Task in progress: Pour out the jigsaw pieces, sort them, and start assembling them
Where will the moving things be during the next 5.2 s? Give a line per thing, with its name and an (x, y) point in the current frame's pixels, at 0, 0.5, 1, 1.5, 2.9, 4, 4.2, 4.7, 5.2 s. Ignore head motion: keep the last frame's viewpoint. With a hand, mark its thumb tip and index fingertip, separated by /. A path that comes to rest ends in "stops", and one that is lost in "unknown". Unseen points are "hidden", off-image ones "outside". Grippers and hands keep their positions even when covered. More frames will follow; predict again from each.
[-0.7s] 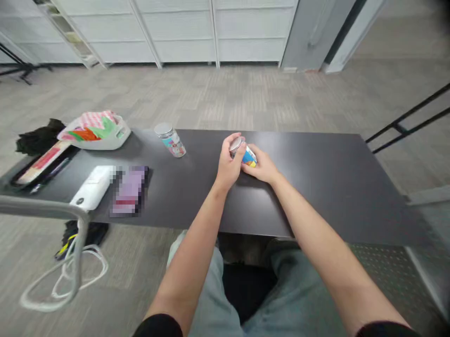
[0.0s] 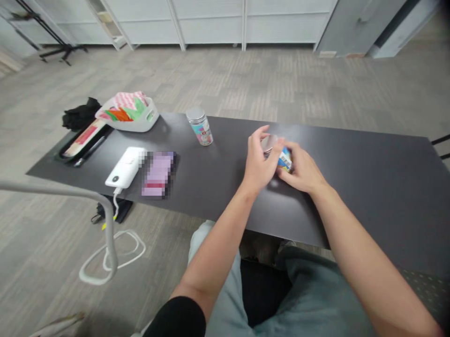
blue cartoon puzzle tube: (282, 158) (298, 166) (317, 163) (327, 162) (334, 158) (256, 142) (245, 140) (234, 139) (233, 134)
round silver lid: (269, 144) (264, 147) (256, 155) (266, 162) (265, 163) (265, 163) (265, 163) (265, 163) (254, 159)
pile of jigsaw pieces: hidden hidden hidden (282, 168) (292, 172) stops
left hand: (281, 139)/(267, 131) (278, 144)/(266, 145) (253, 164)/(256, 149) (258, 170)/(265, 148) (335, 174)/(340, 148) unknown
right hand: (277, 169)/(276, 145) (290, 178)/(298, 154) (312, 173)/(321, 155) (322, 165)/(339, 140) (345, 142)/(324, 141) (314, 158)/(313, 149) (307, 165)/(309, 155) (282, 183)/(287, 158) (286, 176)/(284, 161)

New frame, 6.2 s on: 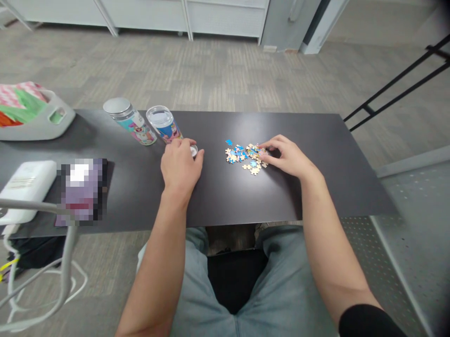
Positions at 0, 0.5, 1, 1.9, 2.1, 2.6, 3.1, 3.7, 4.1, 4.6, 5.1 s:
blue and orange jigsaw piece: hidden hidden hidden (269, 147) (269, 145) (263, 147) (245, 167) (240, 181) stops
yellow and white jigsaw piece: hidden hidden hidden hidden hidden hidden hidden hidden (232, 152) (247, 157) (248, 175)
left hand: (200, 153)/(197, 146) (233, 158)/(237, 158) (242, 153)/(244, 148) (230, 178)/(227, 171) (223, 162)/(223, 158) (230, 161)/(228, 160) (225, 152)/(225, 156) (226, 152)/(228, 155) (232, 153)/(230, 157) (249, 158)/(243, 164) (232, 166)/(228, 160)
right hand: (259, 157)/(257, 151) (270, 149)/(269, 148) (268, 149)/(266, 148) (269, 148)/(270, 147) (267, 146)/(268, 147) (261, 147)/(265, 148) (247, 170)/(249, 171) (249, 176)/(247, 179) (265, 156)/(263, 158) (245, 158)/(251, 163) (251, 172)/(254, 176)

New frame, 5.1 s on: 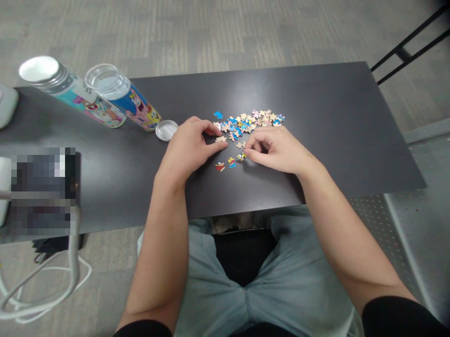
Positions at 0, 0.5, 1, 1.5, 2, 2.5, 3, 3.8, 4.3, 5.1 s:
yellow and white jigsaw piece: (242, 156) (242, 168) stops
yellow jigsaw piece: (221, 139) (223, 140) (224, 140) (226, 148) (226, 158) (221, 162) stops
blue and white jigsaw piece: (240, 145) (242, 145) (241, 144) (242, 143) (241, 145) (246, 149) (258, 148) (282, 143) (298, 140) (298, 140)
orange patterned jigsaw piece: hidden hidden hidden hidden hidden hidden hidden (277, 128) (296, 131) hidden
left hand: (224, 146)/(219, 138) (222, 144)/(219, 141) (218, 140)/(220, 136) (223, 131)/(221, 138) (227, 157)/(222, 145) (230, 149)/(224, 147) (229, 141)/(221, 142) (236, 141)/(228, 137) stops
right hand: (246, 152)/(250, 157) (249, 148)/(249, 150) (246, 146)/(245, 145) (247, 145)/(247, 145) (248, 145)/(249, 147) (253, 152)/(249, 150) (261, 150)/(260, 148) (275, 131)/(278, 126) (300, 134)/(300, 131) (272, 124)/(278, 128)

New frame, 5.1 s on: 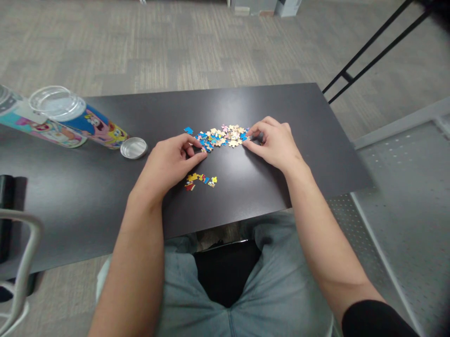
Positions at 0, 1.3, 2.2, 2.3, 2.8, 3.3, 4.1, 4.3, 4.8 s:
multicolored jigsaw piece: (245, 139) (209, 169) (208, 175) stops
blue jigsaw piece: hidden hidden (245, 137) (245, 138) (243, 144) (239, 153) (240, 161) (240, 161) (230, 171)
right hand: (242, 138)/(248, 142) (221, 172)/(213, 175) (246, 143)/(244, 138) (245, 144)/(243, 139) (246, 151)/(244, 146) (240, 155)/(240, 154) (242, 160)/(239, 158) (251, 157)/(242, 160) (242, 167)/(230, 174)

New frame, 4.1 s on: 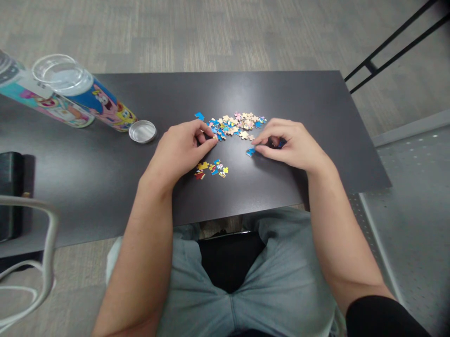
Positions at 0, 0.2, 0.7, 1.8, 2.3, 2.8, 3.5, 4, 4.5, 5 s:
blue jigsaw piece: (251, 152) (251, 151) (242, 161) (232, 172) stops
yellow patterned jigsaw piece: hidden hidden hidden (243, 136) (241, 152) (237, 155) (227, 165) stops
yellow and pink jigsaw piece: hidden hidden hidden hidden hidden (247, 136) (248, 137) (248, 138) (248, 155) (266, 142)
left hand: (214, 144)/(213, 142) (214, 143)/(212, 141) (214, 143)/(213, 140) (214, 144)/(214, 139) (212, 144)/(214, 138) (212, 145)/(214, 138) (211, 144)/(213, 138) (203, 146)/(211, 140) (211, 145)/(210, 140) (213, 148)/(209, 139)
right hand: (254, 150)/(250, 148) (263, 148)/(254, 151) (253, 158)/(240, 165) (244, 139)/(243, 135) (243, 155)/(242, 156) (248, 157)/(240, 156) (236, 170)/(227, 164) (254, 143)/(249, 140) (254, 156)/(251, 155) (272, 148)/(265, 143)

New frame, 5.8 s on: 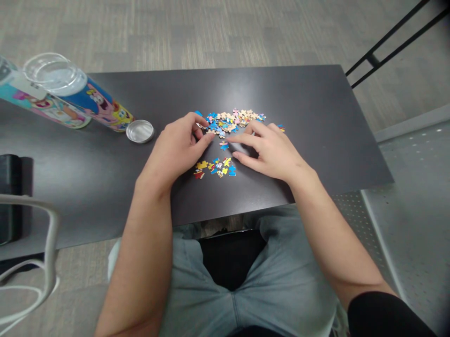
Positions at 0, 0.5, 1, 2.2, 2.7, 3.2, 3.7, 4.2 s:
pink and blue jigsaw piece: (224, 145) (239, 158) (237, 166) stops
blue patterned jigsaw piece: hidden hidden hidden (256, 140) (269, 136) hidden hidden hidden
blue and green jigsaw piece: hidden hidden hidden (220, 134) (222, 138) (224, 143) (226, 152) (219, 163)
left hand: (209, 138)/(207, 130) (209, 138)/(211, 132) (219, 140)/(220, 130) (217, 142)/(218, 132) (214, 134)/(216, 142) (203, 133)/(203, 132) (207, 138)/(204, 136) (209, 146)/(207, 143)
right hand: (235, 153)/(225, 142) (245, 158)/(238, 159) (240, 154)/(235, 151) (258, 144)/(253, 148) (276, 131)/(270, 129) (250, 145)/(241, 139) (234, 154)/(225, 151) (230, 162)/(222, 159)

